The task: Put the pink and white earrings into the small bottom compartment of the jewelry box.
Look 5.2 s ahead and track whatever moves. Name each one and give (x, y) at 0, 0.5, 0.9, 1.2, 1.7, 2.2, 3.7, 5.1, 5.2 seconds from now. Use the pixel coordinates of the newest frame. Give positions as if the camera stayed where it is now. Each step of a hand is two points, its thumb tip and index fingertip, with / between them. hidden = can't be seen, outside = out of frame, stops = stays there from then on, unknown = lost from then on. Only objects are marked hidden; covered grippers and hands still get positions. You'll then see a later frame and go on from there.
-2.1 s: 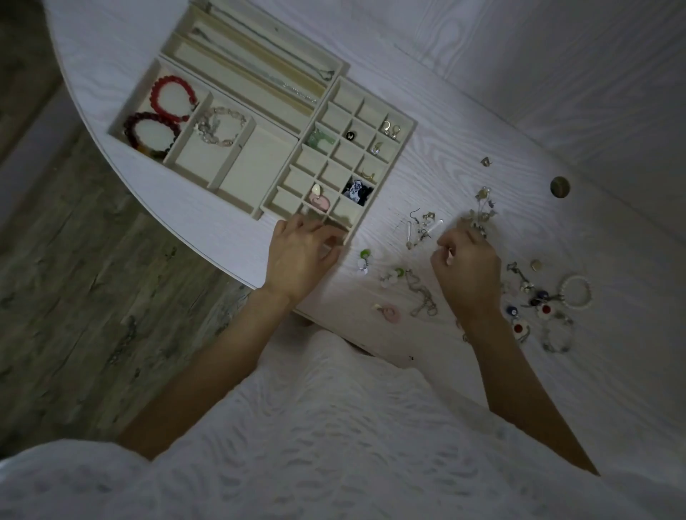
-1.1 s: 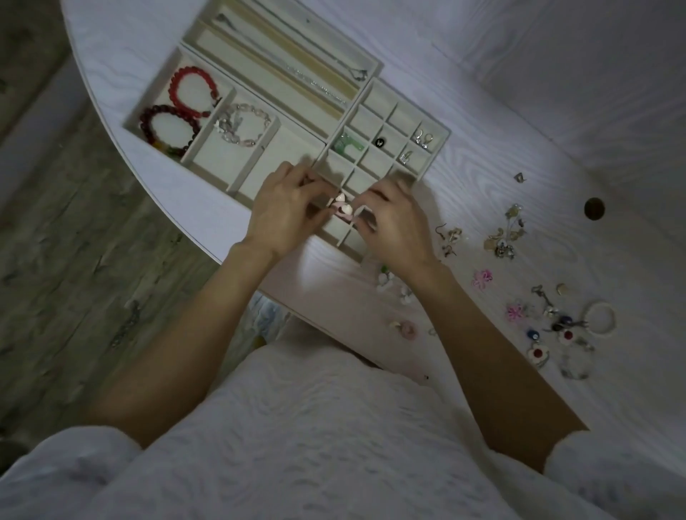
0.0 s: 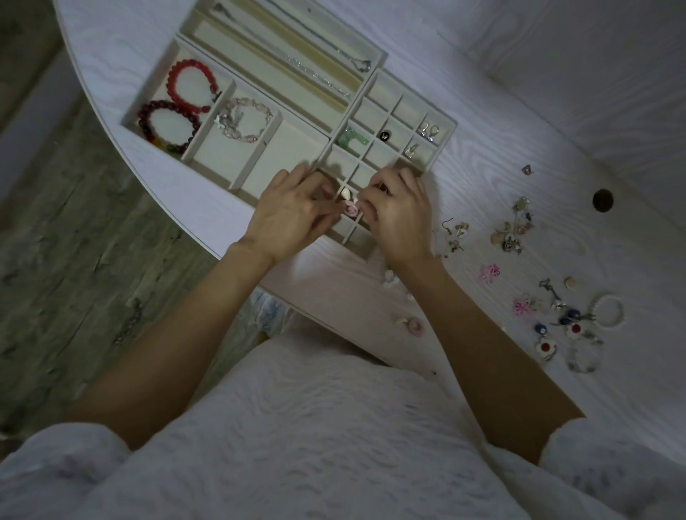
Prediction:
bright pink filigree earring: (490, 273) (490, 273) (490, 273) (490, 273) (490, 273) (491, 271) (380, 222) stops
left hand: (339, 208)/(340, 205) (338, 209)/(343, 201) (339, 208)/(343, 201) (333, 208)/(340, 203) (451, 273)/(455, 247) (486, 277)/(487, 262) (365, 214)/(368, 208) (361, 228)/(366, 212) (391, 243)/(393, 232)
right hand: (366, 204)/(368, 201) (358, 202)/(366, 195) (367, 200)/(370, 207) (367, 212)/(368, 214) (506, 302)/(504, 285) (523, 308)/(527, 289) (385, 221)/(387, 206) (439, 241)/(429, 228) (477, 266)/(467, 256)

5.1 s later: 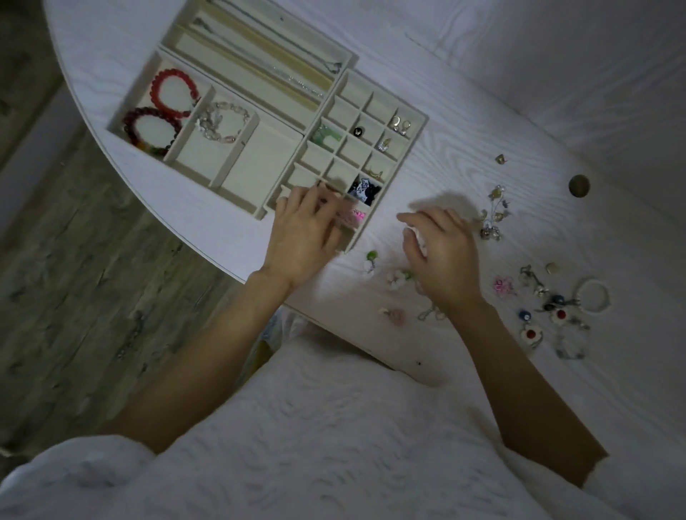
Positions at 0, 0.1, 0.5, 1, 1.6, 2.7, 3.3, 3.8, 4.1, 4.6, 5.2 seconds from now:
bright pink filigree earring: (503, 286) (501, 287) (495, 290) (491, 291) (364, 229) (353, 213) (344, 211) (348, 209) (349, 207) (347, 209) (355, 210)
left hand: (336, 219)/(342, 204) (363, 231)/(367, 221) (488, 290)/(493, 264) (474, 285)/(473, 278) (356, 233)/(351, 227) (332, 225)/(344, 211) (319, 219)/(323, 209) (321, 220)/(325, 210) (321, 218)/(328, 208) (319, 220)/(328, 209) (337, 219)/(348, 213)
right hand: (412, 227)/(403, 216) (451, 251)/(442, 243) (491, 285)/(495, 283) (499, 294)/(490, 284) (369, 228)/(368, 221) (371, 222)/(369, 217) (354, 210)/(350, 211) (361, 204)/(357, 208) (360, 216)/(362, 221) (357, 217)/(356, 211) (375, 221)/(370, 216)

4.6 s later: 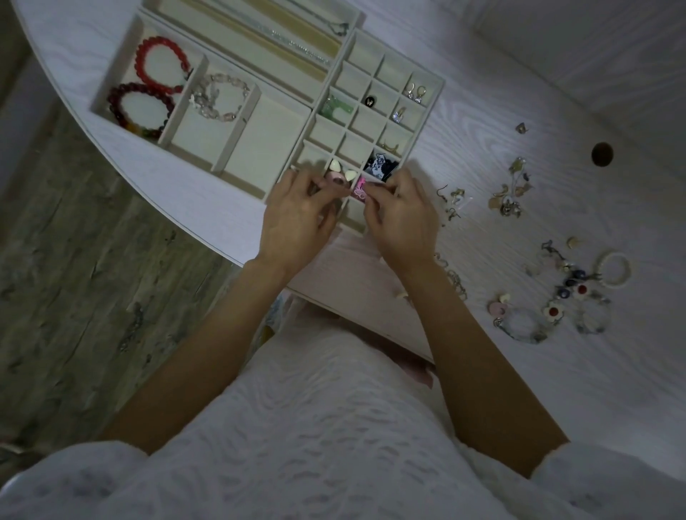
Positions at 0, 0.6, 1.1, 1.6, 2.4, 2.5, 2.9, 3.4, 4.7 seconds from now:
pink and white ring earring: (498, 306) (498, 306) (498, 306) (498, 306) (505, 297) (511, 298) (461, 276) (360, 216) (356, 222)
left hand: (332, 202)/(341, 189) (353, 200)/(362, 193) (350, 200)/(360, 196) (349, 190)/(360, 182) (477, 311)/(481, 299) (487, 303)/(481, 295) (459, 276)/(462, 271) (344, 214)/(348, 201) (348, 216)/(343, 213)
right hand: (372, 196)/(370, 191) (393, 200)/(386, 195) (394, 190)/(392, 198) (409, 197)/(397, 189) (528, 303)/(540, 289) (516, 303)/(520, 282) (457, 278)/(452, 274) (363, 221)/(361, 216) (372, 218)/(375, 220)

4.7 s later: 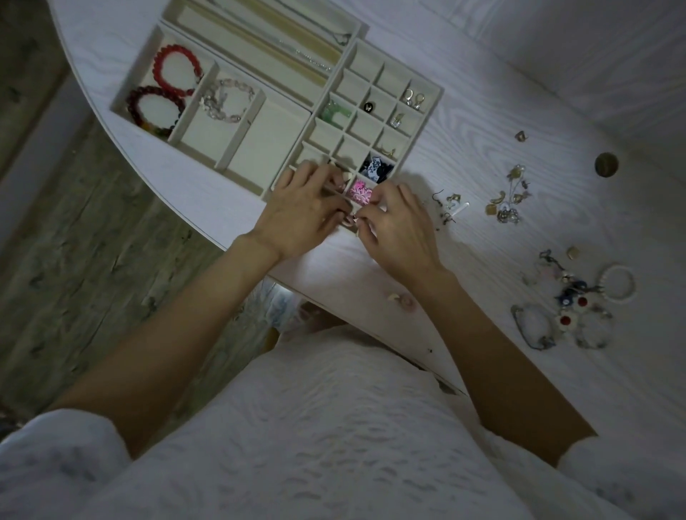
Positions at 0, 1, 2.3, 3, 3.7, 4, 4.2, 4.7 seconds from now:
pink and white ring earring: (402, 300) (402, 300) (402, 300) (404, 299) (405, 298) (416, 279) (385, 224) (347, 214)
left hand: (341, 215)/(338, 212) (327, 218)/(324, 201) (336, 221)/(335, 210) (336, 226)/(337, 210) (343, 245)/(346, 227) (339, 247)/(348, 231) (324, 243)/(336, 224) (318, 231)/(323, 207)
right hand: (365, 217)/(368, 220) (335, 207)/(349, 202) (361, 214)/(363, 215) (359, 222)/(360, 213) (410, 301)/(419, 295) (422, 273)/(423, 281) (400, 221)/(392, 216) (380, 198)/(368, 192)

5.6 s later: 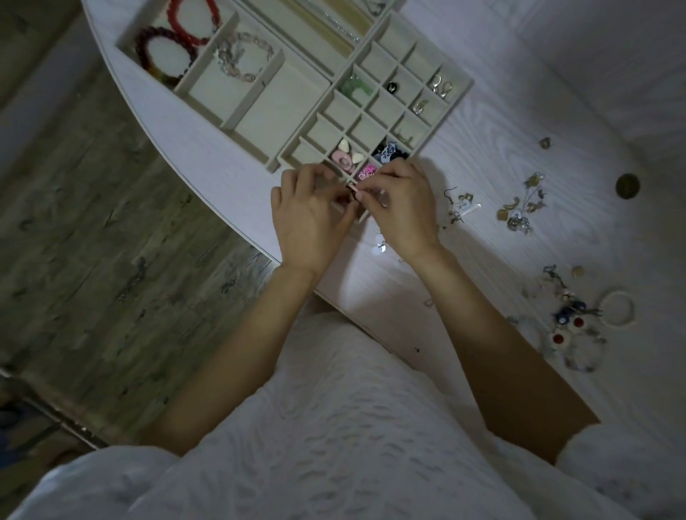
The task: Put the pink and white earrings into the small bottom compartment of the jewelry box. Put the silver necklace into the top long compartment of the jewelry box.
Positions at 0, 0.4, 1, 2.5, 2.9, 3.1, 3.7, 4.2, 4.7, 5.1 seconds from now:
thin silver necklace: (439, 290) (439, 290) (439, 290) (439, 290) (439, 290) (439, 290) (439, 290) (439, 290) (439, 290) (484, 294)
left hand: (355, 201)/(345, 199) (351, 194)/(343, 194) (351, 194)/(338, 200) (322, 201)/(343, 188) (328, 204)/(344, 189) (328, 204)/(344, 190) (327, 202)/(350, 194) (326, 200)/(345, 196) (391, 233)/(396, 226) (411, 274)/(418, 258)
right hand: (360, 193)/(360, 186) (361, 192)/(360, 187) (359, 191)/(363, 190) (358, 178)/(367, 171) (358, 198)/(363, 195) (360, 191)/(365, 192) (359, 191)/(364, 195) (370, 199)/(370, 184) (438, 278)/(454, 268) (481, 283)/(479, 284)

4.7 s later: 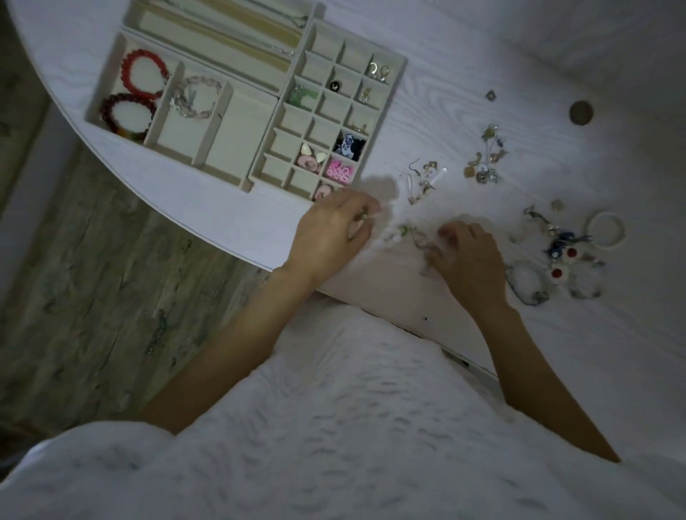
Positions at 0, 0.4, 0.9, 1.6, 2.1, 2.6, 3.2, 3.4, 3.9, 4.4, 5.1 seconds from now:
thin silver necklace: (427, 255) (457, 245) (463, 251) (481, 220) (406, 208) (260, 112) (222, 14) (226, 23) (226, 31) stops
left hand: (368, 218)/(372, 211) (401, 252)/(403, 236) (439, 238)/(429, 237) (394, 218)/(397, 222) (401, 191)/(410, 194) (206, 110)/(213, 120) outside (158, 9)/(161, 4) (163, 10)/(162, 7) (166, 22)/(166, 9) (153, 6)/(161, 5)
right hand: (428, 249)/(440, 236) (469, 244)/(468, 245) (478, 236)/(481, 222) (525, 215)/(520, 229) (397, 220)/(388, 210) (318, 115)/(309, 116) (282, 32)/(286, 35) (285, 35)/(286, 35) (287, 65)/(290, 64) (281, 40)/(282, 46) (292, 40)/(292, 53)

